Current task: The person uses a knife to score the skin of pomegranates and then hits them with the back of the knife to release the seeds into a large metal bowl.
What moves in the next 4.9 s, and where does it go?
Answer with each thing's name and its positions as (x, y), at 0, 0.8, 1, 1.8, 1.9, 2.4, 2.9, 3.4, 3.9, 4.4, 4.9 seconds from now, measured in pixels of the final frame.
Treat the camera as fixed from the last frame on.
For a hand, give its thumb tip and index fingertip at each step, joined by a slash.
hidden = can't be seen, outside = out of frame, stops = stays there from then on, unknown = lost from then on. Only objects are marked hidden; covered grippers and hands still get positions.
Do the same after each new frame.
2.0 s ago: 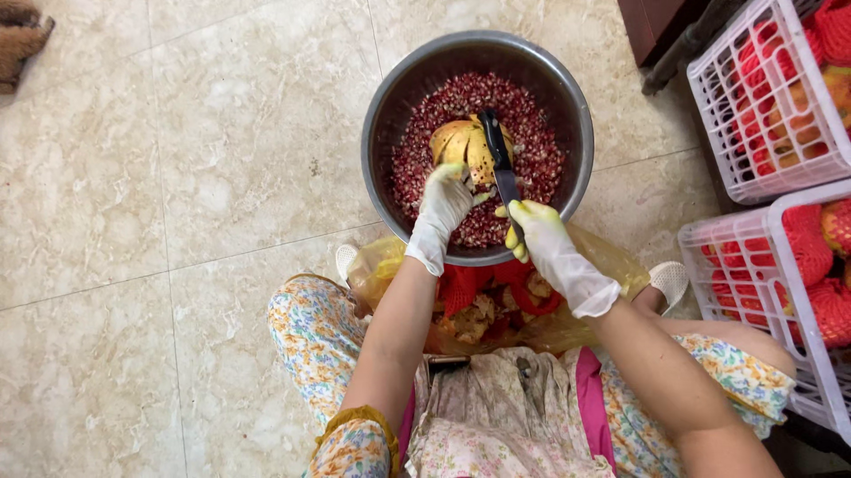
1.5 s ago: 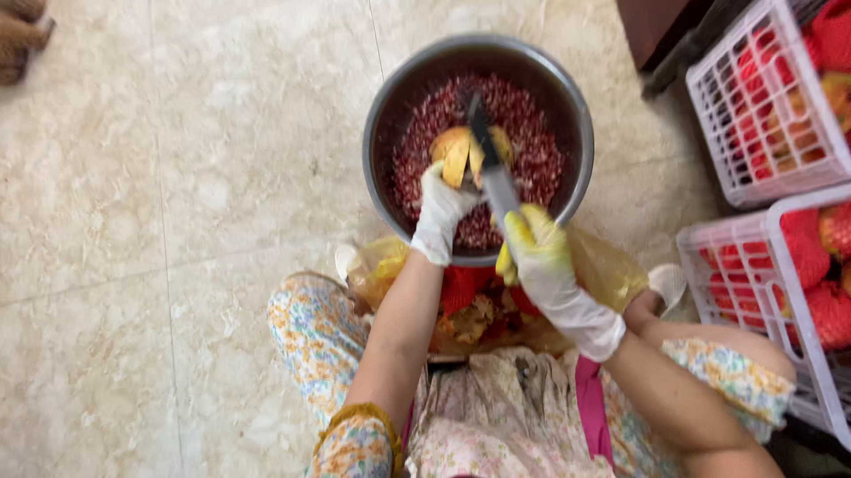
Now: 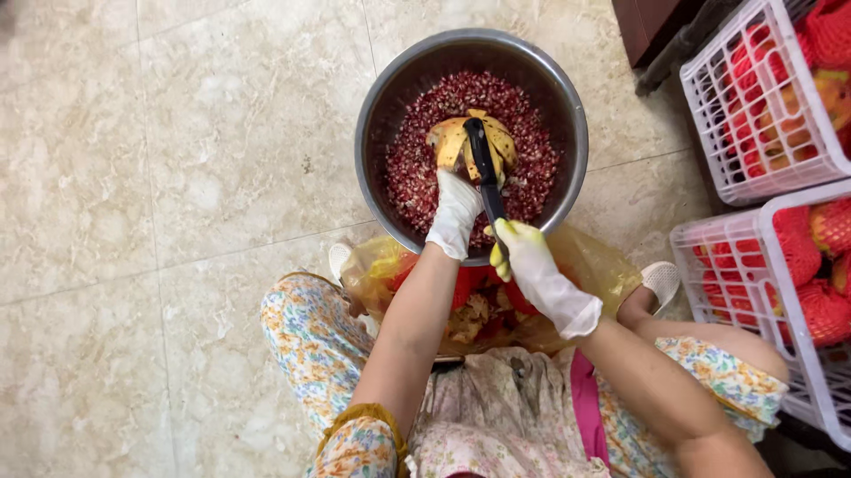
black-handled knife: (489, 185) (537, 146) (506, 150) (512, 172) (524, 142) (500, 172) (513, 155) (495, 167) (502, 158) (490, 174) (536, 131)
scored yellow pomegranate: (471, 145) (473, 132) (461, 137) (474, 128) (473, 132) (472, 128) (466, 136) (474, 142) (480, 127) stops
left hand: (445, 140)/(475, 133) (447, 144)/(477, 136) (447, 138)/(474, 127) (475, 141)/(485, 136) (472, 144)/(484, 142) (470, 146)/(480, 141) (466, 140)/(472, 142) (457, 147)/(464, 130) (461, 166)/(469, 146) (459, 137)/(471, 133) (460, 136)/(471, 127)
right hand: (496, 216)/(487, 233) (528, 199)/(511, 212) (530, 205)/(517, 221) (521, 208)/(506, 221) (539, 197)/(523, 212) (513, 208)/(500, 222) (536, 196)/(518, 209) (500, 202)/(483, 218) (516, 196)/(503, 209) (493, 210)/(481, 224) (533, 203)/(517, 211)

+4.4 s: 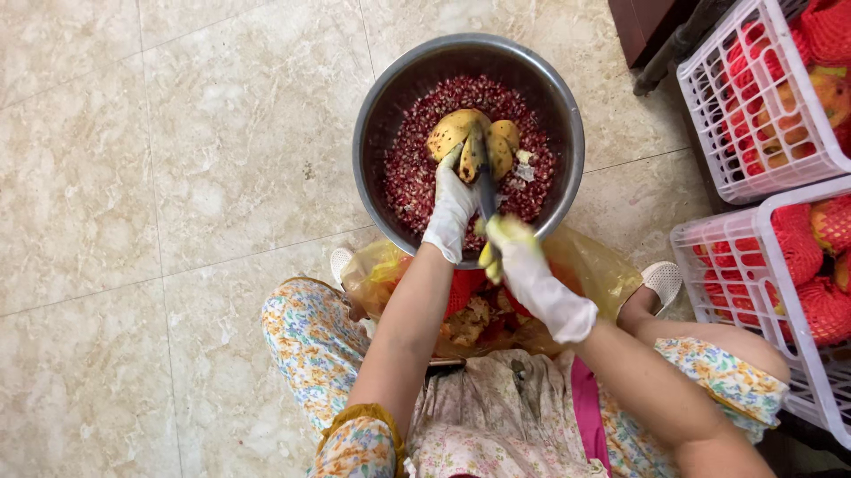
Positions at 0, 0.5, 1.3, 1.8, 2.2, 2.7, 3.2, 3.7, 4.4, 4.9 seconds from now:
black-handled knife: (485, 183) (529, 141) (490, 185) (495, 189) (498, 182) (525, 123) (509, 168) (526, 135) (612, 113) (514, 162)
scored yellow pomegranate: (472, 143) (470, 137) (472, 143) (476, 138) (473, 139) (468, 150) (467, 139) (470, 142) (482, 129) (470, 148)
left hand: (456, 147)/(468, 143) (456, 146)/(468, 137) (457, 156)/(468, 145) (469, 157)/(473, 150) (453, 144)/(464, 150) (457, 153)/(459, 145) (457, 159)/(464, 145) (463, 169)/(465, 163) (454, 138)/(450, 85) (449, 143)/(425, 97)
right hand: (489, 219)/(477, 233) (527, 212)/(512, 219) (510, 226)/(498, 238) (504, 220)/(490, 235) (516, 217)/(501, 228) (536, 181)/(519, 193) (519, 198)/(507, 212) (544, 186)/(529, 197) (577, 178)/(551, 197) (550, 203)/(529, 217)

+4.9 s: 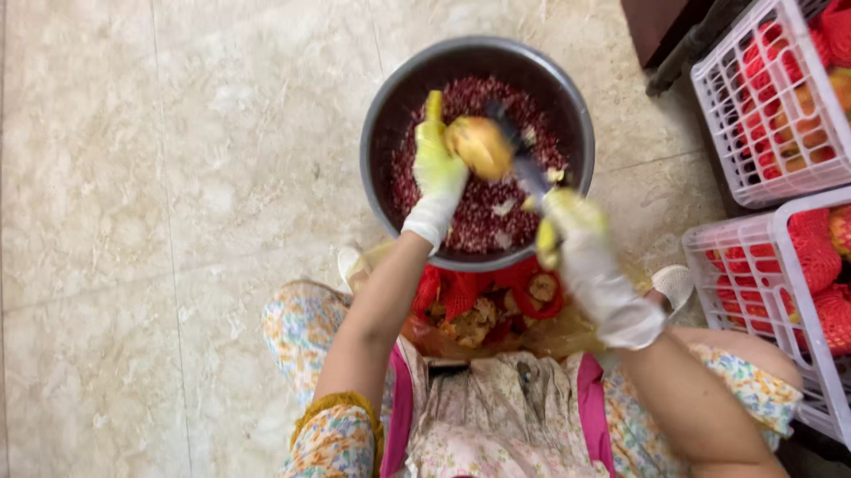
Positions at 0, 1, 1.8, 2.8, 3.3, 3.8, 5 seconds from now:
black-handled knife: (521, 161) (608, 210) (580, 209) (583, 195) (590, 182) (585, 182) (550, 228)
scored yellow pomegranate: (479, 146) (479, 188) (471, 207) (475, 218) (467, 216) (465, 210) (463, 209)
left hand: (458, 140)/(434, 94) (461, 181)/(474, 181) (460, 206)/(475, 205) (460, 211)/(472, 207) (454, 205)/(467, 201) (452, 201)/(461, 197) (451, 213)/(470, 209)
right hand: (558, 203)/(535, 217) (541, 187)/(551, 186) (523, 189)/(531, 186) (517, 190)/(519, 191) (520, 190)/(524, 188) (517, 198)/(517, 194) (521, 198)/(519, 188)

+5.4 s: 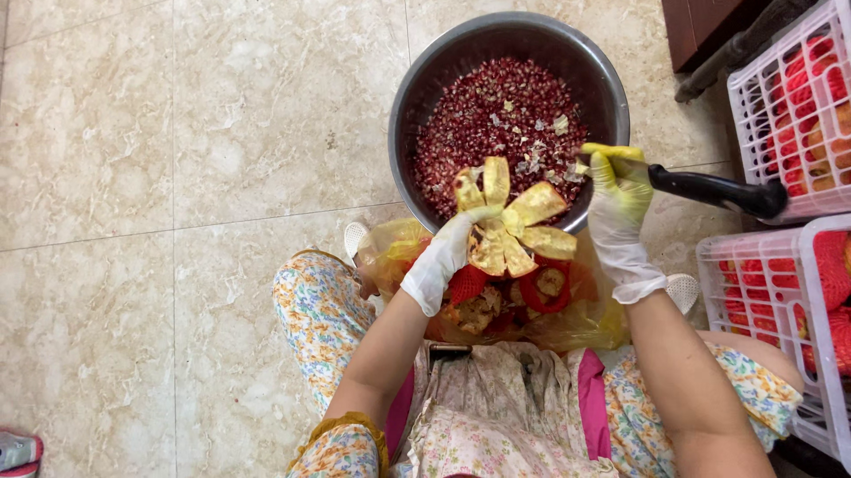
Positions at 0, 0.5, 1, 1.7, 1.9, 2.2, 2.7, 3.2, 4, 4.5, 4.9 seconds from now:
black-handled knife: (665, 181) (567, 216) (558, 204) (559, 204) (526, 230) (543, 205) (587, 176) (638, 198) (716, 203) (595, 225) (649, 239)
scored yellow pomegranate: (509, 219) (529, 262) (534, 266) (528, 261) (531, 263) (526, 258) (529, 249) (488, 174) (527, 303) (501, 280) (501, 270)
left hand: (493, 207)/(502, 214) (528, 224)/(539, 226) (511, 249)/(534, 240) (497, 244)/(521, 235) (503, 242)/(520, 234) (502, 250)/(514, 238) (493, 253)/(515, 236) (466, 153)/(488, 143) (520, 282)/(544, 274) (518, 291)/(510, 252) (519, 151)/(525, 144)
right hand: (593, 155)/(596, 149) (518, 204)/(512, 192) (512, 195)/(509, 192) (515, 201)/(512, 190) (515, 197)/(505, 185) (514, 203)/(510, 188) (534, 179)/(536, 175) (569, 181)/(572, 175) (637, 184)/(641, 187) (628, 219)/(625, 176) (646, 202)/(639, 180)

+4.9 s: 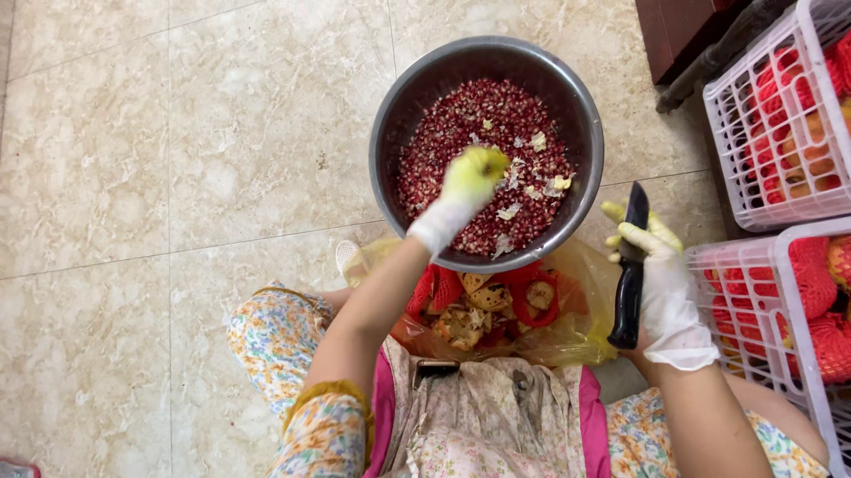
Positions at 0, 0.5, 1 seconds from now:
left hand: (502, 171)/(508, 164) (484, 126)/(481, 120) (490, 132)/(484, 122)
right hand: (626, 225)/(621, 202) (609, 223)/(599, 206) (606, 225)/(595, 206)

